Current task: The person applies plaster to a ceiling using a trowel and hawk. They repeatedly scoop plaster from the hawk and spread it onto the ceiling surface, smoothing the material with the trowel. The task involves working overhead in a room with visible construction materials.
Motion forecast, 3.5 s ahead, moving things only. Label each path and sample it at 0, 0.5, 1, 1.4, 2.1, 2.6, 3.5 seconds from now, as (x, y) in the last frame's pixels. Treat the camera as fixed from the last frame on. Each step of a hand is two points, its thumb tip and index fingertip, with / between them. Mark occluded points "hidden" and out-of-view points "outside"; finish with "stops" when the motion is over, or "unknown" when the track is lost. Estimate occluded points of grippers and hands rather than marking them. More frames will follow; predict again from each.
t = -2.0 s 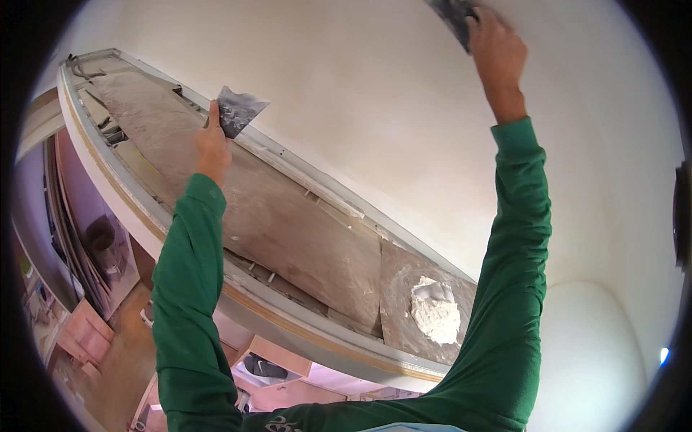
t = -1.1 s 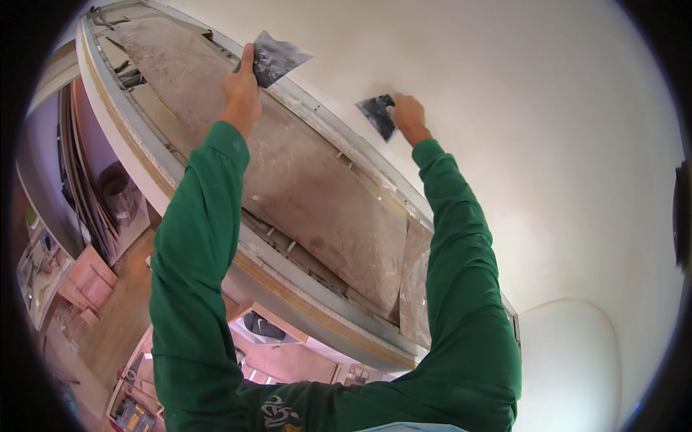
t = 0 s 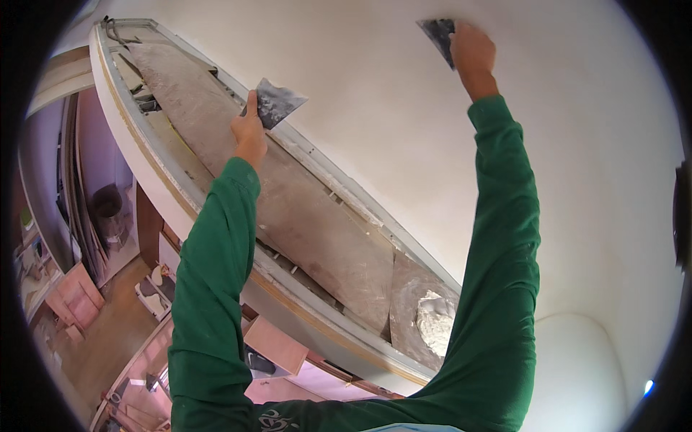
plaster-smeared gray metal scraper: (276, 104) (279, 102) (268, 112) (263, 114) (262, 105) (316, 102) (295, 251)
dark blue-gray metal scraper: (439, 38) (348, 120) (426, 121) (629, 150) (520, 136) (626, 273) (565, 266)
left hand: (250, 92)/(261, 105) (254, 89)/(263, 103) (247, 98)/(255, 105) (242, 100)/(249, 109) (253, 104)/(245, 100) (309, 89)/(304, 91) (275, 265)/(286, 227)
right hand: (451, 34)/(458, 33) (360, 109)/(363, 107) (443, 128)/(444, 121) (636, 180)/(641, 184) (534, 149)/(534, 140) (628, 282)/(632, 281) (571, 271)/(573, 268)

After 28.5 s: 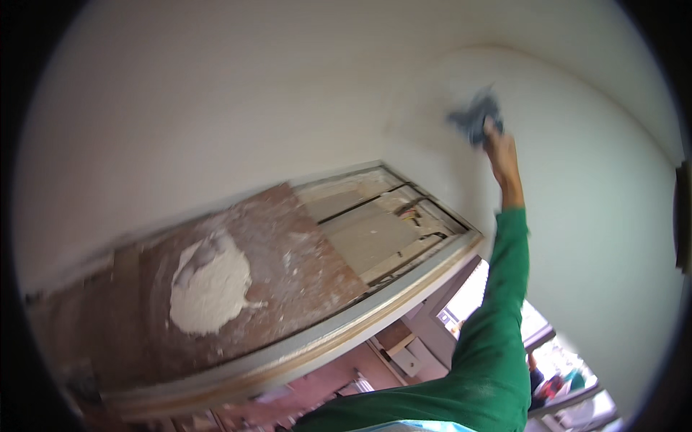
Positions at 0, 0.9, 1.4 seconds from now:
plaster-smeared gray metal scraper: hidden outside (381, 403)
dark blue-gray metal scraper: (477, 118) (488, 327) (436, 402)
right hand: (487, 125)/(479, 132) (497, 331)/(494, 324) (456, 412)/(444, 405)

